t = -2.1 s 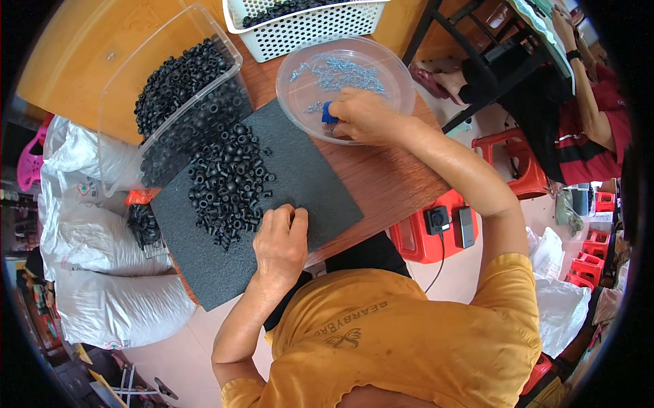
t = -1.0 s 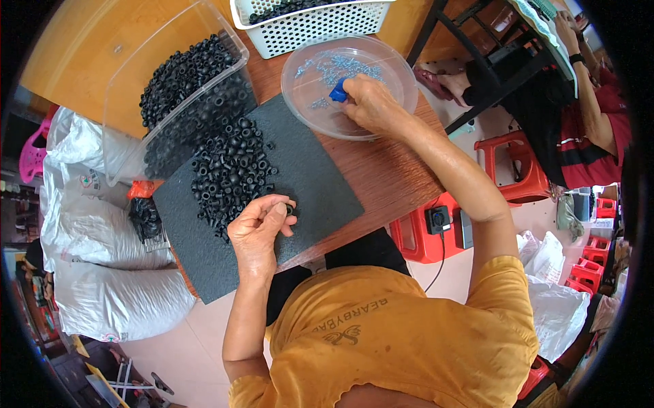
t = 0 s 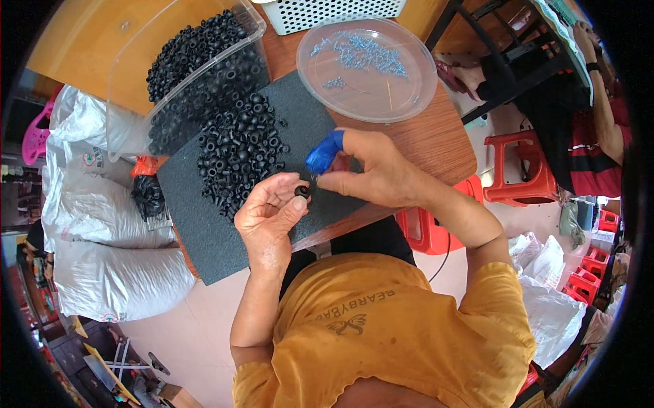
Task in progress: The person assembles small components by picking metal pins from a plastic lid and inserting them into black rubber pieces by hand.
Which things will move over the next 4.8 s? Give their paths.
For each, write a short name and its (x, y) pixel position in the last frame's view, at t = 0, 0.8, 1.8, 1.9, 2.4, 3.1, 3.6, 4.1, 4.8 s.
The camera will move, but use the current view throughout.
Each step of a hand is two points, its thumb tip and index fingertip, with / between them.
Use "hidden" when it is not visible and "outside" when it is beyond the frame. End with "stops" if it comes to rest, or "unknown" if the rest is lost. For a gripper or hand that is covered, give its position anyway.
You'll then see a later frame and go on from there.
black rubber ball-shaped socket: (301, 192) (307, 201) (300, 209) (299, 208) (291, 202) (282, 192) (291, 196) (303, 199) (304, 199)
small metal pin: (312, 180) hidden (302, 208) (301, 208) (293, 201) (281, 189) (294, 195) hidden hidden
small black rubber plug: (282, 123) (282, 123) (282, 123) (282, 123) hidden hidden hidden (309, 193) (310, 195)
left hand: (304, 197)/(294, 178) (311, 209)/(301, 194) (304, 213)/(295, 197) (302, 213)/(295, 197) (293, 204)/(289, 192) (285, 195)/(279, 185) (295, 203)/(282, 189) (300, 205)/(300, 188) (301, 204)/(301, 188)
right hand: (326, 179)/(322, 160) (319, 202)/(315, 186) (308, 162)/(316, 155) (297, 135)/(309, 130) (296, 130)/(300, 123) (311, 198)/(312, 184) (305, 198)/(313, 188) (320, 193)/(318, 174) (321, 195)/(316, 175)

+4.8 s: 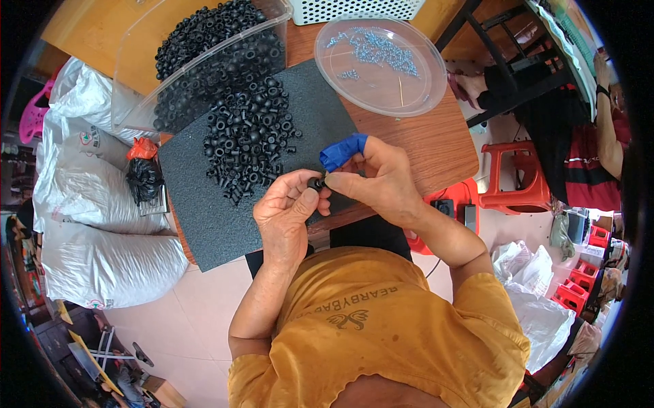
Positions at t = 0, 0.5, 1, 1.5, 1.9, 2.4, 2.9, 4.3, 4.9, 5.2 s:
left hand: (313, 188)/(312, 173) (316, 189)/(314, 174) (317, 189)/(317, 176) (322, 191)/(322, 178) (324, 193)/(325, 184) (314, 183)/(316, 181) (314, 178)/(314, 174) (314, 182)/(325, 183) stops
right hand: (333, 180)/(330, 160) (330, 180)/(330, 165) (331, 181)/(330, 165) (331, 180)/(336, 172) (333, 188)/(331, 176) (331, 195)/(332, 170) (323, 197)/(336, 186) (331, 198)/(345, 192) (332, 204)/(349, 196) (333, 202)/(343, 191)

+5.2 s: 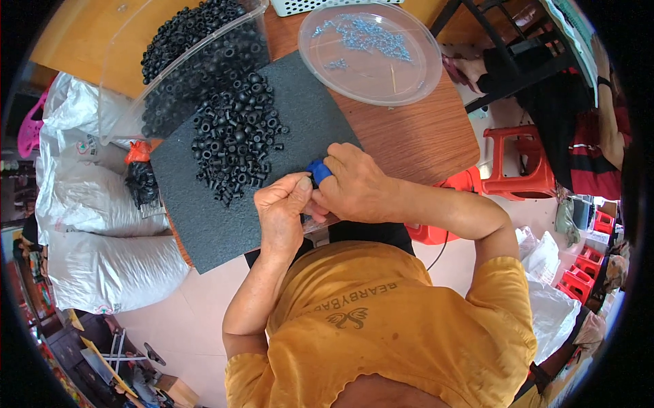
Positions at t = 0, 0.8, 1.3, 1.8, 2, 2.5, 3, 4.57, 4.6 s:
left hand: (305, 178)/(318, 176) (313, 179)/(322, 181) (309, 182)/(315, 181) (307, 182)/(314, 181) (306, 183)/(318, 182) (314, 184)/(324, 183) (316, 183)/(326, 187) (310, 184)/(318, 188) (310, 185)/(318, 188)

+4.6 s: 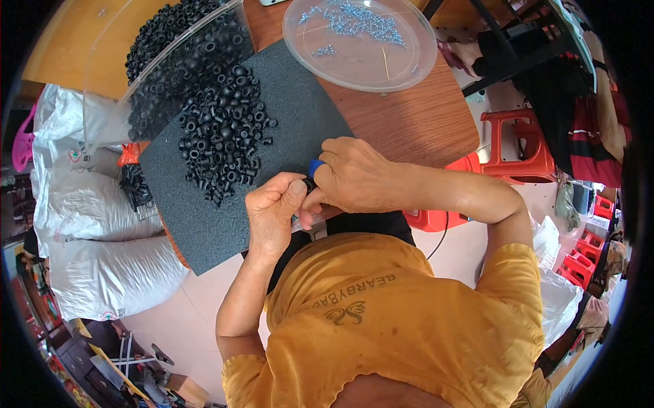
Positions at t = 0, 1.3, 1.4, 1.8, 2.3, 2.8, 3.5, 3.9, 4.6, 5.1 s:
black rubber ball-shaped socket: (309, 184) hidden hidden (304, 186) (299, 185) (300, 181) (289, 184) stops
left hand: (302, 180)/(311, 182) (304, 179)/(314, 185) (303, 179)/(314, 185) (300, 181)/(309, 178) (292, 180)/(299, 175) (290, 175)/(299, 173) (280, 173)/(286, 177) (280, 175)/(291, 180) (285, 177)/(296, 172) (292, 181)/(291, 172)
right hand: (319, 205)/(339, 186) (329, 199)/(335, 186) (329, 201)/(336, 187) (321, 202)/(338, 189) (310, 203)/(329, 187) (308, 201)/(330, 185) (304, 185)/(306, 170) (306, 181)/(303, 168) (305, 183)/(319, 172) (299, 173)/(321, 179)

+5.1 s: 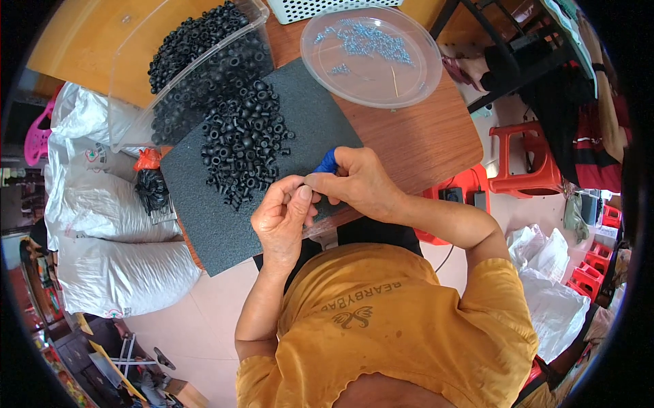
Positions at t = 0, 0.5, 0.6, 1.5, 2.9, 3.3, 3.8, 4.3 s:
right hand: (313, 181)/(334, 188) (313, 177)/(333, 189) (311, 176)/(328, 187) (316, 183)/(320, 186) (320, 187)/(329, 187) (327, 197)/(330, 195) (326, 201)/(336, 192) (330, 191)/(332, 185)

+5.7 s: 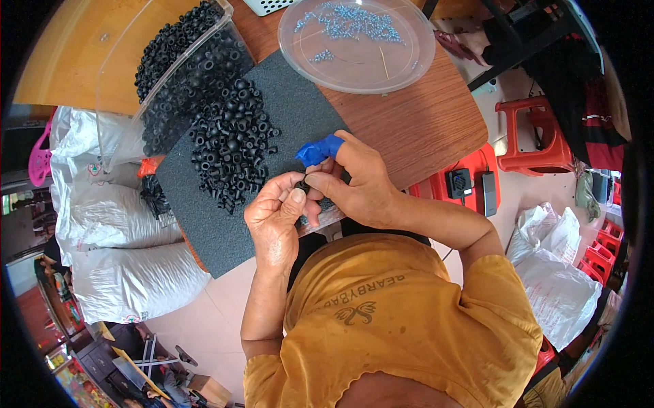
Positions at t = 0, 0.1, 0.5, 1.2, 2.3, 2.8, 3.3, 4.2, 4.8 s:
black rubber ball-shaped socket: (301, 187) (302, 186) (304, 187) (303, 188) (307, 188) (309, 188) (303, 80) outside hidden
left hand: (300, 188)/(304, 176) (301, 188)/(305, 176) (303, 190)/(307, 179) (301, 189)/(306, 180) (296, 181)/(299, 180) (297, 187)/(311, 188) (301, 191)/(315, 195) (307, 190)/(318, 184) (311, 191)/(320, 184)
right hand: (316, 176)/(314, 162) (317, 175)/(314, 161) (317, 176)/(314, 161) (313, 178)/(312, 163) (310, 201)/(327, 193) (317, 197)/(336, 190) (324, 205)/(342, 202) outside (285, 107)/(289, 96)

